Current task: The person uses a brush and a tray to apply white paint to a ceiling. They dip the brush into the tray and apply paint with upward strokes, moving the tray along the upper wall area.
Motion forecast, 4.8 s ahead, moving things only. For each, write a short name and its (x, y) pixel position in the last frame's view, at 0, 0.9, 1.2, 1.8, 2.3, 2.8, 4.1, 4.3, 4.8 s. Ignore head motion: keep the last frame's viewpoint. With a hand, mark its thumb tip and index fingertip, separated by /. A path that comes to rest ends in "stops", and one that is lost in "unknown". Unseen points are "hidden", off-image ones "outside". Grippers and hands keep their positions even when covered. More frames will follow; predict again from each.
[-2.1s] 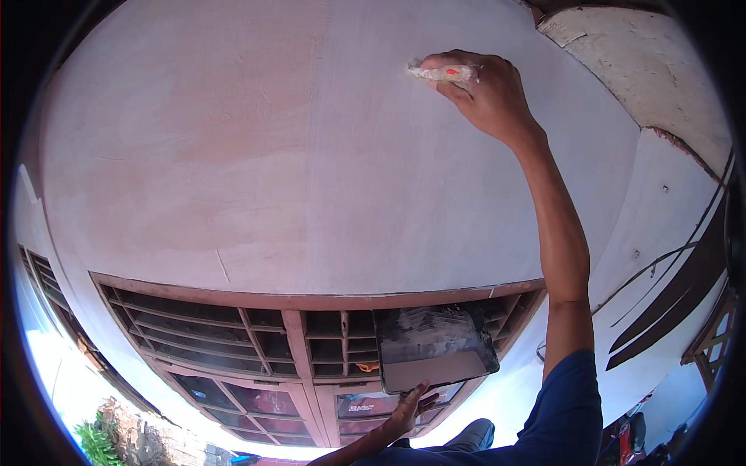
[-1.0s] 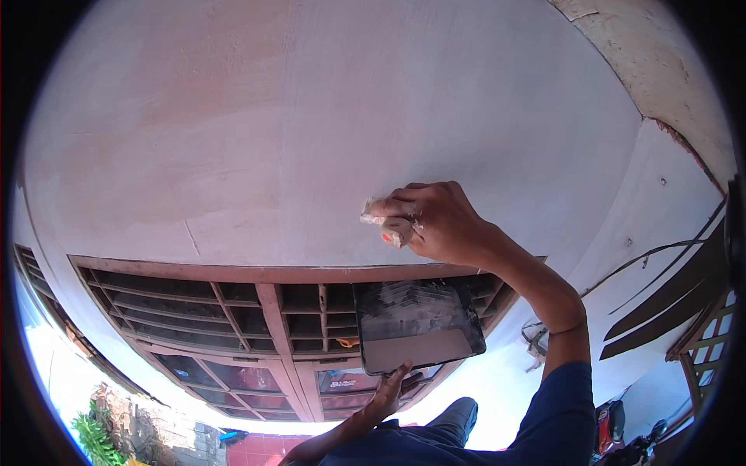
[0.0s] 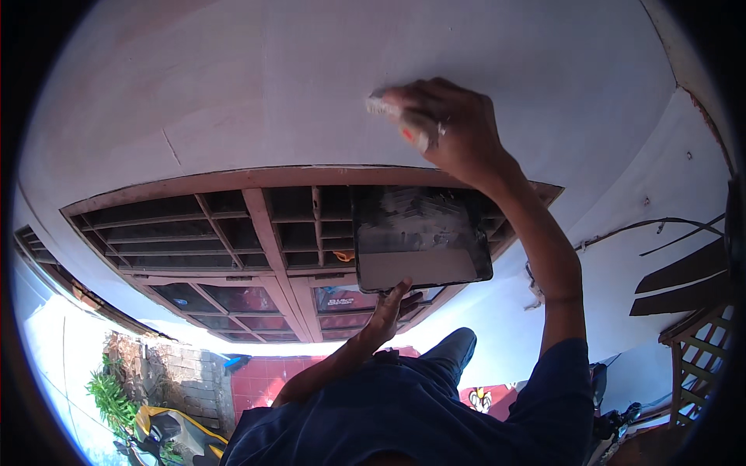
wide paint brush with a paint-covered handle: (400, 119) (521, 36) (420, 105) hidden outside (470, 60) (449, 160) (431, 212) (421, 237)
right hand: (402, 130)/(391, 106) (511, 36)/(516, 13) (426, 104)/(415, 72) unknown

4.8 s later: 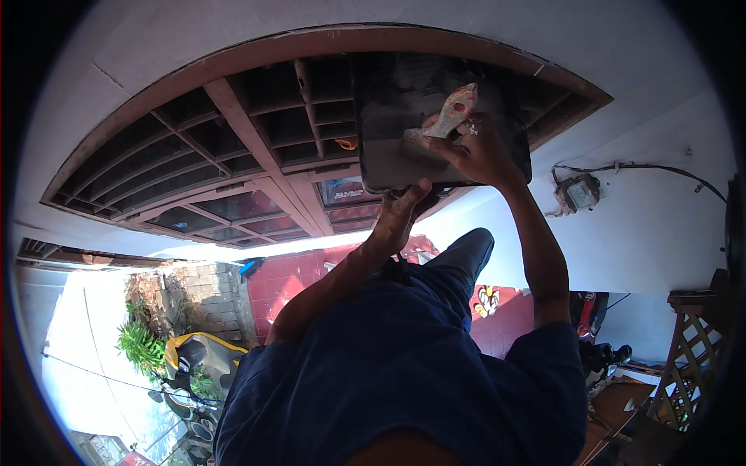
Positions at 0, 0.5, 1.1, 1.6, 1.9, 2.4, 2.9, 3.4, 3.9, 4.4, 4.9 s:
wide paint brush with a paint-covered handle: (443, 121) (475, 123) (485, 116) (481, 97) outside hidden hidden hidden hidden hidden outside
right hand: (426, 144)/(432, 130) (466, 127)/(469, 110) (500, 114)/(497, 107) (495, 96)/(495, 78) outside unknown

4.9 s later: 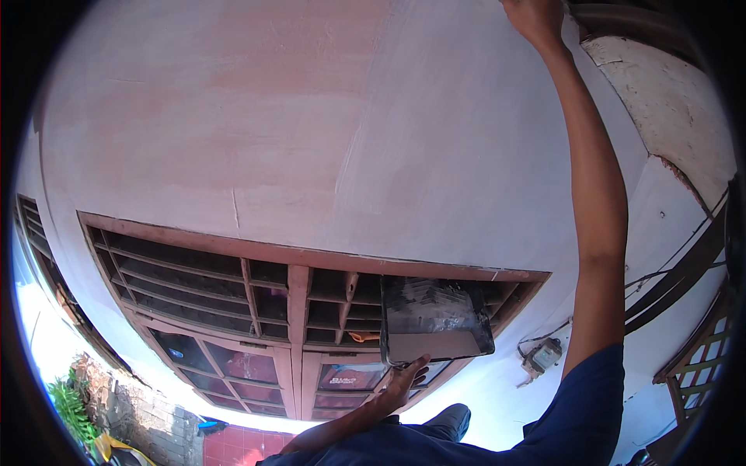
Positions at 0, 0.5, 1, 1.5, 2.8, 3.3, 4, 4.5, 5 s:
wide paint brush with a paint-covered handle: (385, 227) (378, 282) (405, 245) (356, 254) (396, 275) (436, 197) outside outside (479, 100)
right hand: outside (381, 282)/(371, 263) (393, 242)/(388, 230) (359, 247)/(350, 232) (403, 264)/(392, 250) (435, 204)/(430, 182) outside outside (483, 86)/(478, 70)

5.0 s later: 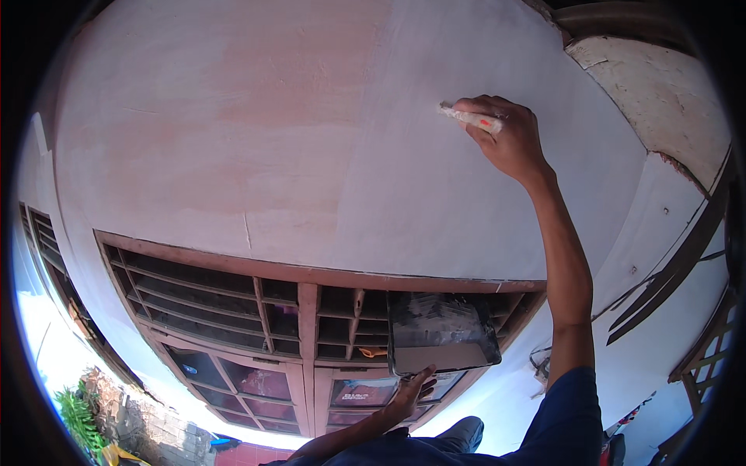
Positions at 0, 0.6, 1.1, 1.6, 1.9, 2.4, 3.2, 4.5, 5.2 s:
wide paint brush with a paint-covered handle: (470, 118) (423, 123) (435, 206) (441, 278) (523, 347) (525, 393) (525, 394) hidden (448, 381)
black plastic paint tray: (442, 332) (444, 333) (442, 335) (429, 337) (437, 335) (440, 338) (432, 362) (421, 399) (343, 425)
left hand: (431, 370)/(425, 365) (434, 370)/(429, 368) (430, 370)/(426, 367) (419, 367)/(421, 362) (416, 368)/(416, 362) (419, 371)/(420, 364) (413, 420)/(408, 402) outside/(381, 448) outside
right hand: (472, 103)/(466, 88) (432, 124)/(414, 108) (478, 25)/(484, 17) (441, 271)/(442, 250) (521, 346)/(528, 337) (532, 391)/(530, 389) (505, 385)/(507, 378) (474, 376)/(470, 376) (453, 375)/(451, 373)

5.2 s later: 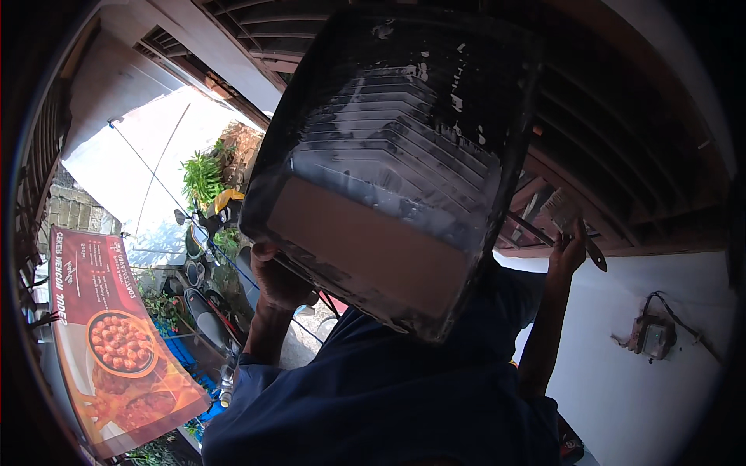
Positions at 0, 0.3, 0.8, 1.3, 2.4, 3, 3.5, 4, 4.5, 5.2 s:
wide paint brush with a paint-covered handle: (571, 224) (559, 227) (546, 228) (542, 227) (528, 222) (529, 221) (513, 206) (512, 200) (525, 210) (523, 219)
black plastic paint tray: (390, 172) (304, 142) (257, 96) (265, 81) (271, 57) (265, 56) (265, 56) (266, 55) (297, 31) (296, 30)
left hand: (266, 246)/(302, 219) (227, 226)/(258, 198) (206, 168)/(231, 145) (201, 129)/(231, 112) (208, 74)/(238, 64) (220, 76)/(237, 61) (231, 73)/(245, 59) (232, 71)/(247, 54) (265, 37)/(281, 24) (256, 52)/(289, 58)
right hand: (580, 221)/(580, 218) (568, 226)/(568, 223) (559, 227)/(559, 224) (551, 228)/(553, 224) (538, 218)/(539, 215) (538, 217)/(540, 214) (523, 201)/(525, 196) (521, 200)/(525, 193) (533, 211)/(536, 203) (535, 218)/(535, 213)

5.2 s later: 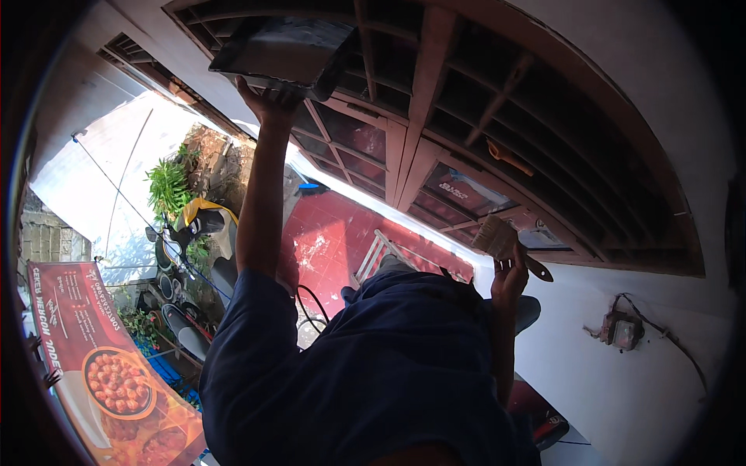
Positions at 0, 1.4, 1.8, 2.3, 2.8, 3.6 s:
wide paint brush with a paint-covered handle: (507, 246) (507, 271) (516, 246) (528, 275) (533, 291) (523, 277)
left hand: (238, 78)/(271, 80) (496, 128)/(497, 87) (492, 124)/(483, 90) (484, 192)/(479, 167) (498, 206)/(490, 199) (538, 208)/(554, 196)
right hand: (519, 247)/(517, 239) (527, 284)/(512, 272) (532, 257)/(520, 244) (538, 293)/(530, 284) (548, 312)/(540, 298) (511, 285)/(513, 286)

